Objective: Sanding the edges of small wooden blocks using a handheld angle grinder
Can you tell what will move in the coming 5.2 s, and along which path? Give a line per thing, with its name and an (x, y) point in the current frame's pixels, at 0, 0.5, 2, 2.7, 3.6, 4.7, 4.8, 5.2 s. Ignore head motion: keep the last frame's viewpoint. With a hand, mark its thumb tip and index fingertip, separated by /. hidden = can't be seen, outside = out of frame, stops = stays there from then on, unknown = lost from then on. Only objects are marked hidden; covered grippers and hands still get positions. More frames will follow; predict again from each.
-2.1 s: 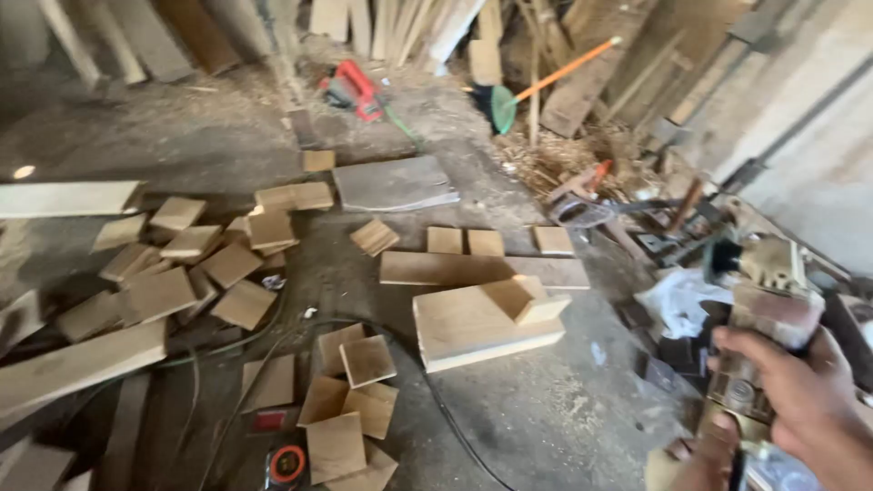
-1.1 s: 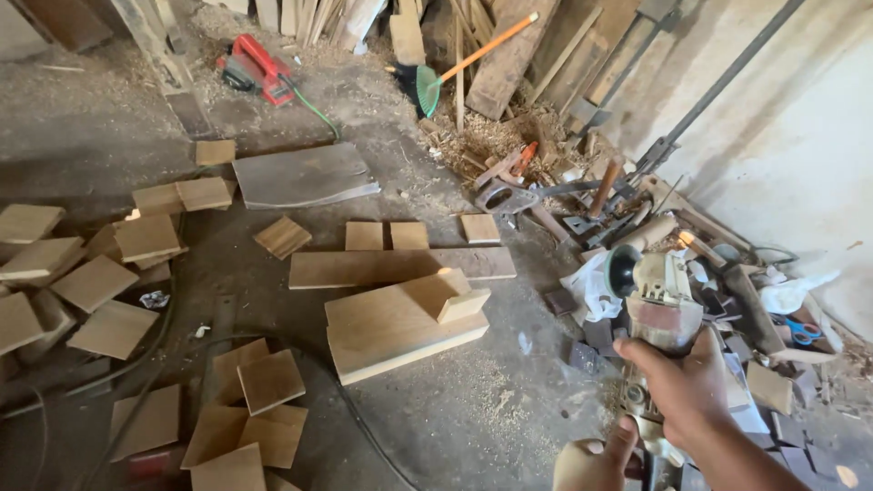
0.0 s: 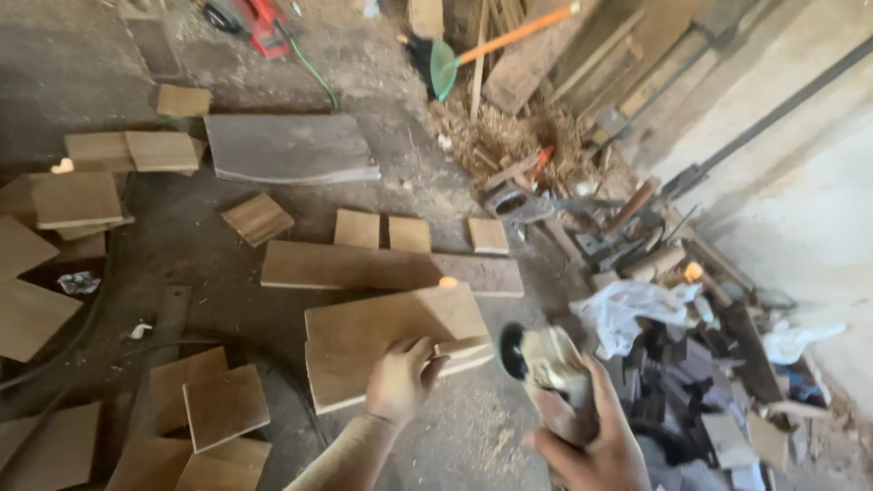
angle grinder: (563, 398) (504, 380) (526, 380) (518, 383) (539, 376) (514, 384) (500, 380) (563, 381)
small square wooden block: (457, 349) (436, 362) (451, 360) (447, 359) (457, 359) (448, 365) (444, 359) (462, 360)
left hand: (442, 359)/(441, 349) (436, 367)/(434, 354) (439, 372)/(435, 361) (434, 373)/(430, 369) (436, 373)/(427, 372) (437, 372)/(432, 368) (436, 373)/(436, 362) (437, 374)/(431, 371)
right hand: (534, 444)/(584, 361) (483, 414)/(517, 335) (506, 412)/(540, 332) (500, 415)/(534, 329) (518, 404)/(560, 323) (499, 414)/(532, 321) (487, 422)/(519, 331) (537, 404)/(573, 318)

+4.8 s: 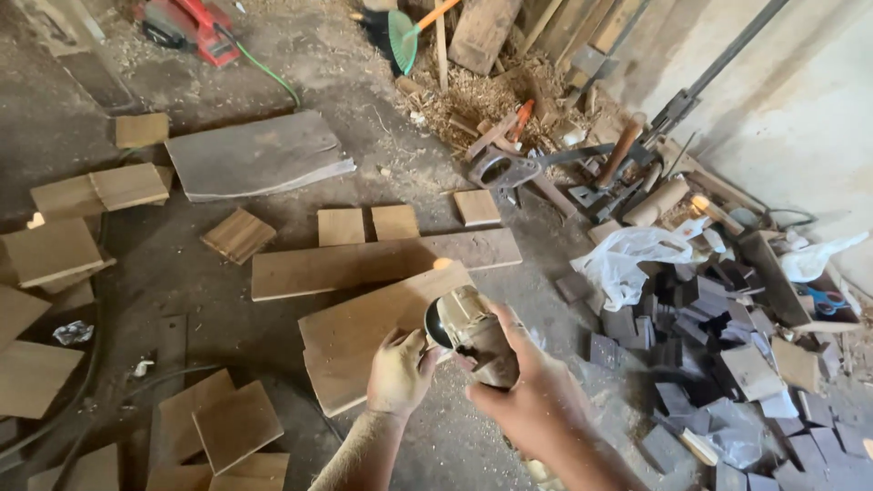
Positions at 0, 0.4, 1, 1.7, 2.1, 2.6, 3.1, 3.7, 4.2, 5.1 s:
angle grinder: (488, 355) (552, 346) (594, 387) (513, 352) (479, 359) (524, 353) (515, 352) (585, 383) (537, 351) (466, 361)
small square wooden block: (434, 342) (453, 340) (465, 338) (439, 339) (422, 345) (445, 340) (441, 337) (462, 327) (446, 335) (412, 348)
left hand: (433, 356)/(431, 346) (435, 357)/(428, 355) (452, 347)/(451, 333) (439, 352)/(432, 346) (434, 356)/(437, 336) (438, 354)/(435, 342) (437, 352)/(433, 349) (453, 332)/(467, 327) (433, 352)/(436, 341) (427, 354)/(431, 347)
right hand: (480, 399)/(501, 304) (528, 373)/(555, 281) (568, 417)/(614, 345) (494, 382)/(522, 292) (472, 399)/(495, 306) (504, 384)/(536, 296) (499, 385)/(522, 293) (562, 416)/(600, 350) (511, 389)/(555, 299) (461, 401)/(483, 307)

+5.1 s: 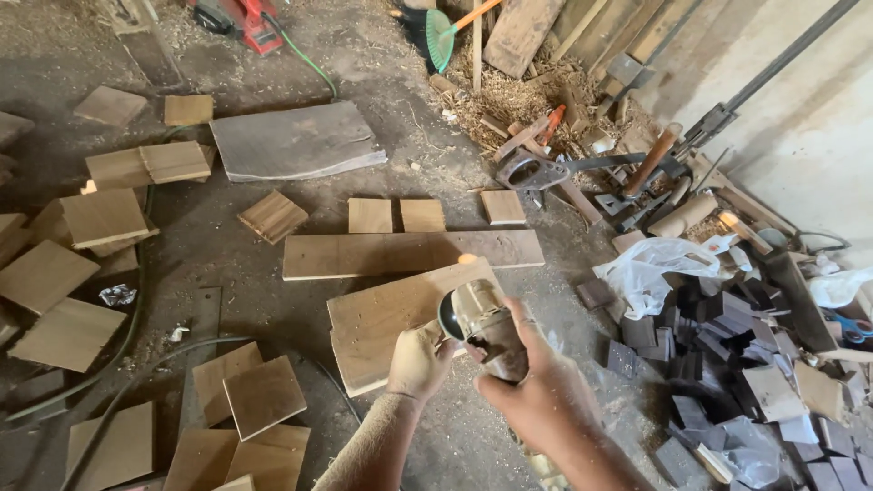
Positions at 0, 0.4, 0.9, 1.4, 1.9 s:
angle grinder: (496, 346) (531, 342) (609, 360) (591, 351) (551, 344)
small square wooden block: (439, 333) (458, 328) (473, 322) (482, 330) (474, 327)
left hand: (454, 340)/(458, 333) (454, 340)/(454, 337) (469, 341)/(466, 292) (466, 343)/(472, 326) (461, 340)/(460, 329)
right hand: (490, 385)/(516, 295) (515, 376)/(535, 283) (583, 392)/(627, 320) (559, 387)/(608, 309) (529, 376)/(565, 294)

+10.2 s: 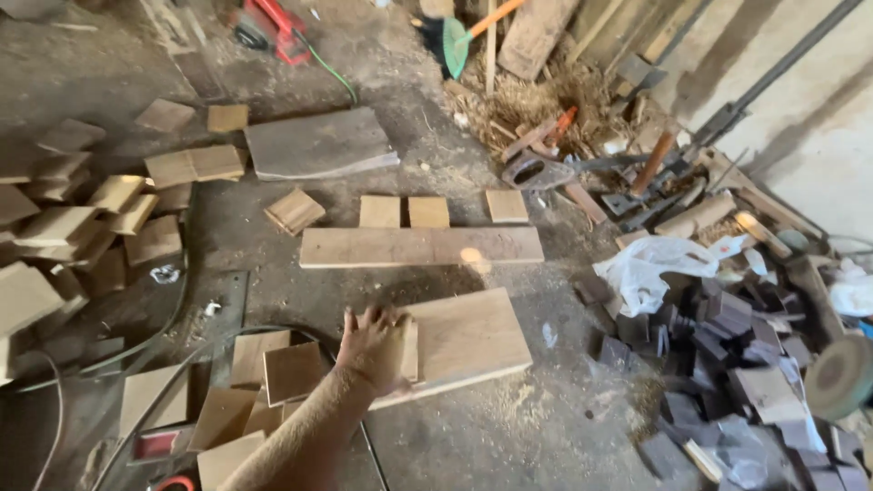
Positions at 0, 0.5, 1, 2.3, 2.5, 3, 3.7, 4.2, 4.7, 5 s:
angle grinder: hidden hidden (821, 406) (544, 370) (552, 365) (539, 365) (522, 366) (543, 361) (560, 359) (600, 370)
small square wooden block: (398, 346) (482, 335) (493, 341) (490, 349) (494, 346) (492, 349) (484, 353) (495, 347) stops
left hand: (416, 397)/(404, 318) (521, 356)/(470, 318) (488, 351)/(484, 340) (489, 356)/(487, 348) (489, 358)/(487, 351) (489, 358)/(485, 358) (489, 358)/(484, 362) (488, 359)/(487, 348) (488, 358)/(488, 349) (483, 360)/(483, 338)

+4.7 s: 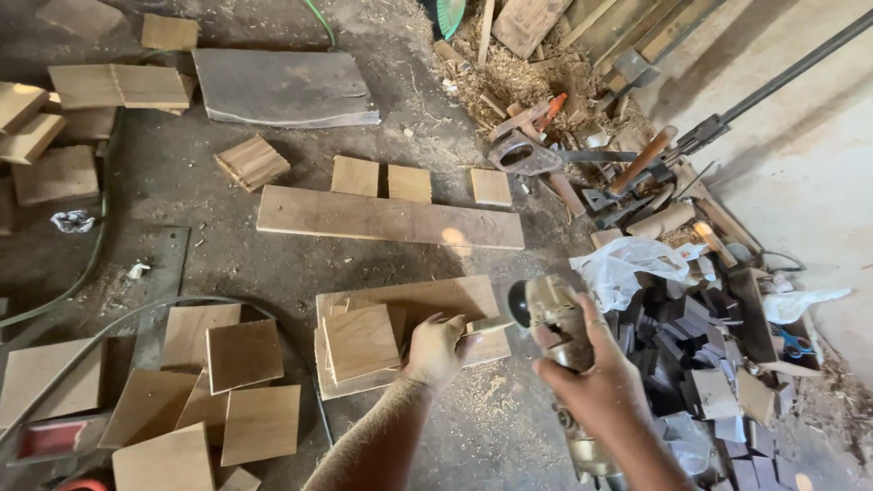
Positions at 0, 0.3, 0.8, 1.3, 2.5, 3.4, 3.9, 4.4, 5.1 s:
angle grinder: (566, 346) (604, 360) (610, 376) (558, 352) (583, 352) (553, 353) (547, 358) (558, 356) (526, 357)
small square wooden block: (484, 326) (487, 326) (508, 325) (483, 330) (491, 329) (485, 329) (479, 331) (483, 332) (470, 334)
left hand: (472, 335)/(473, 326) (469, 338)/(472, 314) (490, 322)/(489, 323) (475, 342)/(477, 337) (469, 343)/(469, 332) stops
right hand: (538, 368)/(586, 285) (566, 378)/(632, 313) (581, 398)/(639, 336) (529, 379)/(581, 300) (553, 371)/(603, 299) (525, 377)/(569, 289) (520, 385)/(569, 298) (529, 378)/(578, 294) (505, 390)/(545, 304)

